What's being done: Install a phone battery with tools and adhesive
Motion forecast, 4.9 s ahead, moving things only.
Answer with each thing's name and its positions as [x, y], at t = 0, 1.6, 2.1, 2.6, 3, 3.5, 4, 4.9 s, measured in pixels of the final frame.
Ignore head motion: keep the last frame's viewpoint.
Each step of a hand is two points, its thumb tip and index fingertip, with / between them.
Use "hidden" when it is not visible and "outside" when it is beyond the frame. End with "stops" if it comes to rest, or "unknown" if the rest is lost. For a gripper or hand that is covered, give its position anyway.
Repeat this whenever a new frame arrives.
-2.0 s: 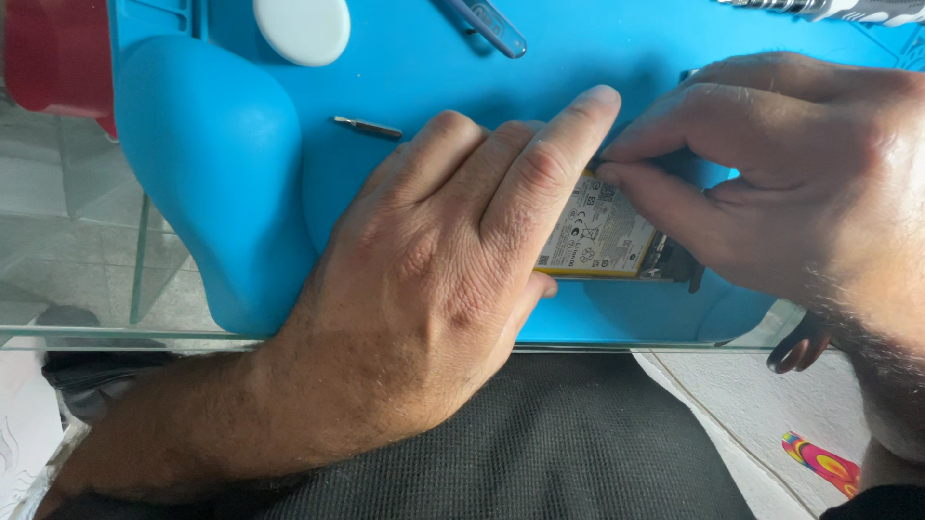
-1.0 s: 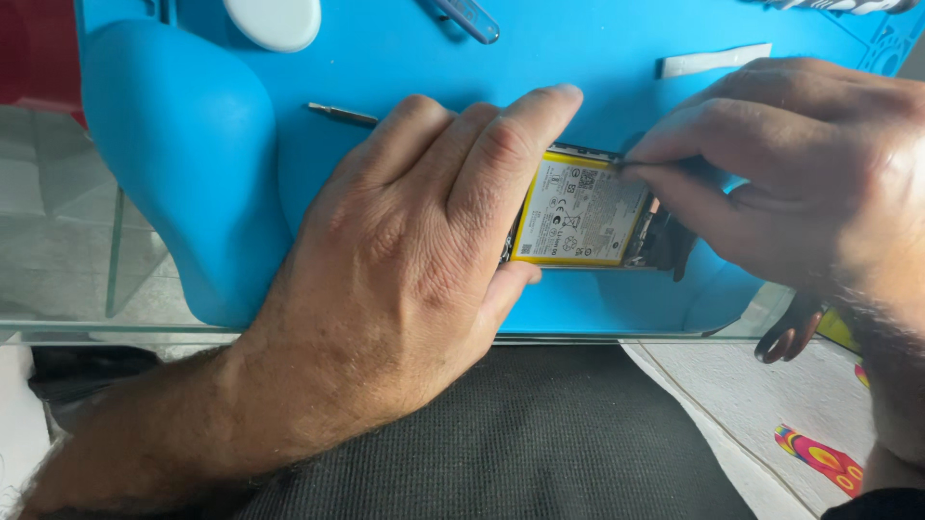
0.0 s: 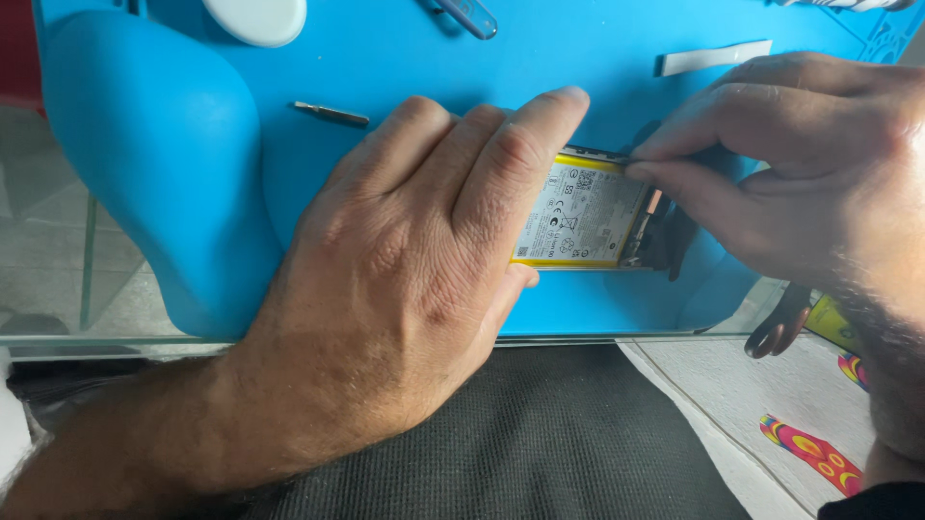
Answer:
opened phone with yellow-edged battery: [581, 212] [619, 222] [633, 232] [636, 220] stops
thin translucent plastic pry card: [640, 143] [683, 120] stops
clear syringe with green needle hub: hidden hidden hidden outside [780, 280] [799, 243] [792, 235] [805, 229]
left hand: [498, 225]/[567, 101] [528, 287]/[580, 125] [531, 295]/[616, 201] [561, 300]/[657, 225] [583, 273]/[688, 160] [584, 279]/[685, 146] [591, 280]/[688, 147] [590, 285]/[689, 146]
right hand: [633, 143]/[649, 158] [702, 117]/[718, 86] unknown

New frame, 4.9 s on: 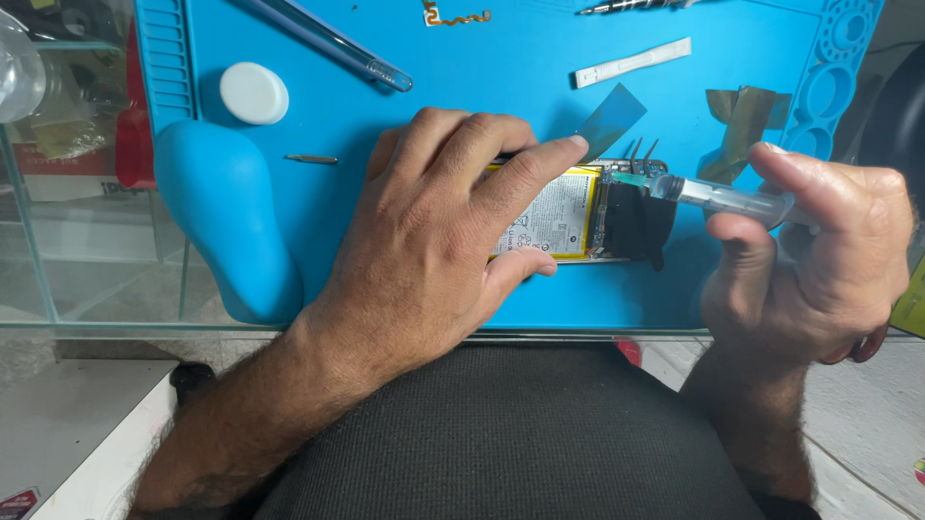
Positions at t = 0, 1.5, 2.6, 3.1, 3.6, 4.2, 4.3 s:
opened phone with yellow-edged battery: [564, 212] [562, 215] [540, 220] [526, 210] [523, 205] [509, 201] [511, 202]
left hand: [551, 275]/[571, 144] [551, 279]/[572, 148] [533, 313]/[510, 161] [487, 284]/[479, 142] [487, 276]/[476, 134] stops

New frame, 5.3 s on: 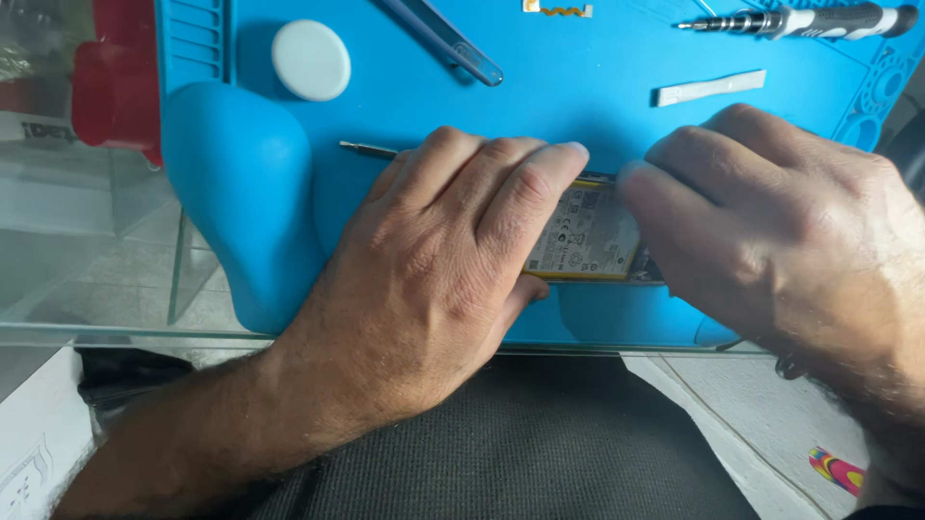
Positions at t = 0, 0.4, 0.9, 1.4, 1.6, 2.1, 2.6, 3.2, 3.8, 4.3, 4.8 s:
opened phone with yellow-edged battery: [593, 230] [593, 226] [591, 227] [612, 232] [622, 238] [628, 246] [626, 249] [618, 240] [613, 237] [604, 236] [602, 237]
thin translucent plastic pry card: hidden hidden hidden hidden hidden [695, 175] [675, 165] hidden hidden hidden hidden
left hand: [530, 282]/[572, 157] [534, 275]/[570, 155] [535, 286]/[571, 157] [548, 301]/[576, 162] [555, 304]/[581, 163] [556, 302]/[581, 170] [550, 303]/[577, 183] [550, 295]/[574, 182] [549, 299]/[573, 184] [539, 290]/[574, 157] [543, 290]/[585, 157]
right hand: [715, 157]/[689, 223] [633, 151]/[666, 183] [655, 145]/[661, 184] [644, 168]/[647, 176] [657, 184]/[642, 160] [651, 185]/[653, 179] [649, 175]/[650, 167] [671, 162]/[667, 173] [668, 164]/[664, 177] [690, 158]/[673, 180] [666, 160]/[652, 178]

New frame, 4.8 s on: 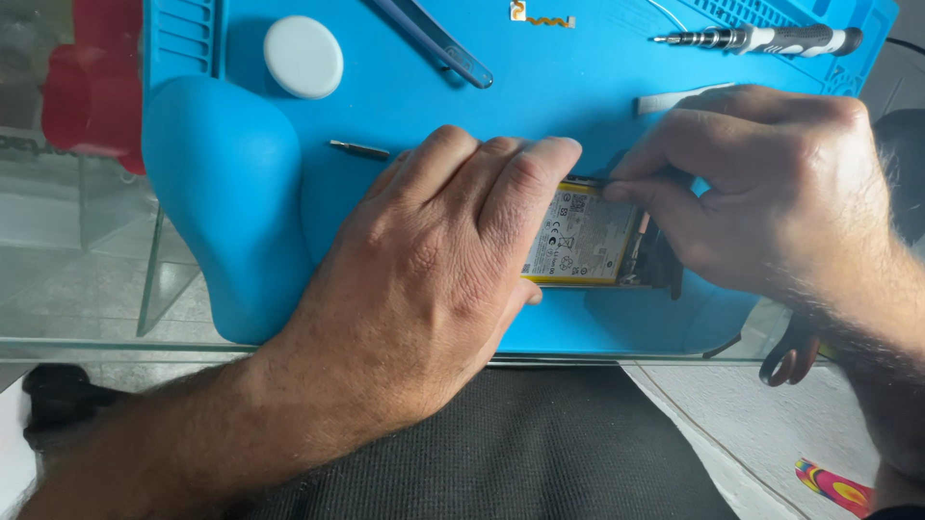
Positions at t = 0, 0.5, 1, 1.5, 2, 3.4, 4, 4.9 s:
opened phone with yellow-edged battery: [584, 235] [583, 238] [595, 235] [616, 235] [624, 239] [593, 231] [577, 235] [581, 239]
thin translucent plastic pry card: hidden hidden [638, 172] [691, 135] [704, 155] hidden hidden hidden
left hand: [528, 292]/[565, 154] [537, 299]/[567, 135] [533, 302]/[576, 129] [533, 302]/[576, 126] [543, 304]/[586, 125] [547, 295]/[583, 124] [554, 231]/[582, 126] [552, 211]/[576, 134]
right hand: [640, 166]/[628, 183] [623, 166]/[619, 176] [613, 184]/[616, 172] [726, 98]/[707, 97] [733, 139]/[745, 132] [624, 155]/[628, 179] [698, 153]/[653, 193] [623, 166]/[628, 193]

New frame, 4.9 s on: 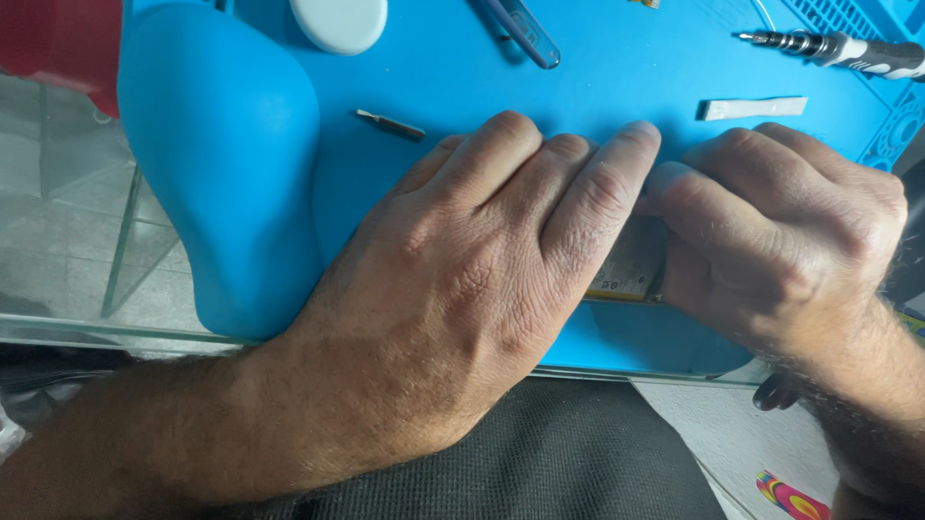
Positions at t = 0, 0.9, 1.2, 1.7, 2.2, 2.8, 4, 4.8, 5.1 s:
opened phone with yellow-edged battery: [623, 259] [608, 259] [609, 260] [609, 260] [608, 251] [631, 244] [667, 248] [705, 267] [711, 270]
thin translucent plastic pry card: hidden hidden hidden hidden hidden hidden [735, 178] [681, 347] [675, 348]
left hand: [591, 221]/[639, 136] [593, 222]/[656, 98] [582, 212]/[656, 89] [565, 199]/[655, 83] [558, 275]/[631, 96] [539, 266]/[642, 90] [570, 314]/[659, 111] [549, 310]/[698, 136] [551, 304]/[709, 132]
right hand: [668, 175]/[666, 204] [653, 150]/[645, 165] [640, 151]/[627, 172] [651, 151]/[622, 172] [697, 164]/[633, 192] [769, 183]/[686, 204] [799, 162]/[763, 179] [701, 333]/[695, 335] [693, 327]/[692, 333]

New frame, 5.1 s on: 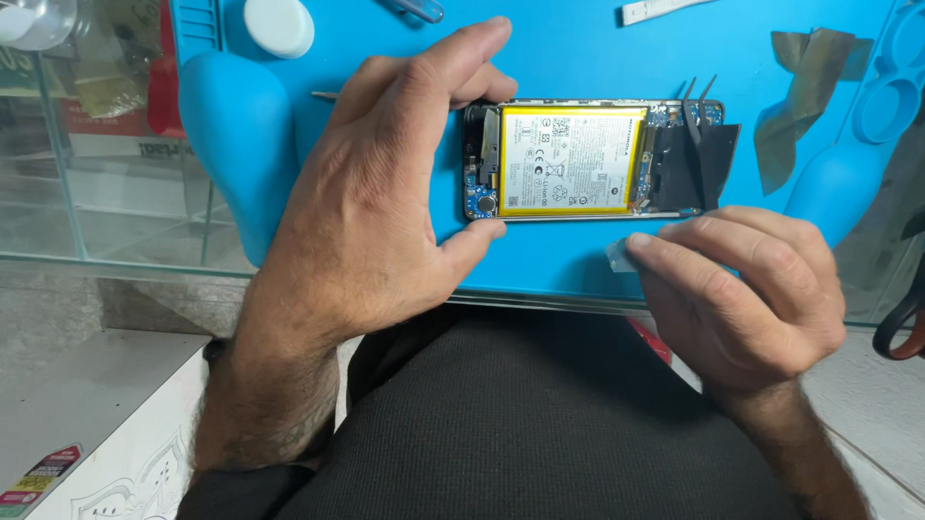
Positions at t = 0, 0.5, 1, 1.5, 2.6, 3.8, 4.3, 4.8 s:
opened phone with yellow-edged battery: [590, 160] [577, 145] [561, 163] [522, 203] [576, 177] [519, 137] stops
thin translucent plastic pry card: [623, 256] [639, 245] [674, 251] [628, 237] [694, 90] [615, 120] [594, 120] [576, 117]
left hand: [487, 228]/[490, 38] [499, 226]/[485, 46] [488, 239]/[467, 90] [528, 292]/[418, 227] [567, 267]/[560, 181] [490, 127]/[502, 46] stops
right hand: [636, 232]/[638, 238] [653, 228]/[658, 235] [667, 238]/[680, 244] [630, 232]/[634, 228] [689, 83]/[687, 87] [621, 99]/[626, 119] [591, 111]/[607, 119] [574, 104]/[587, 112]

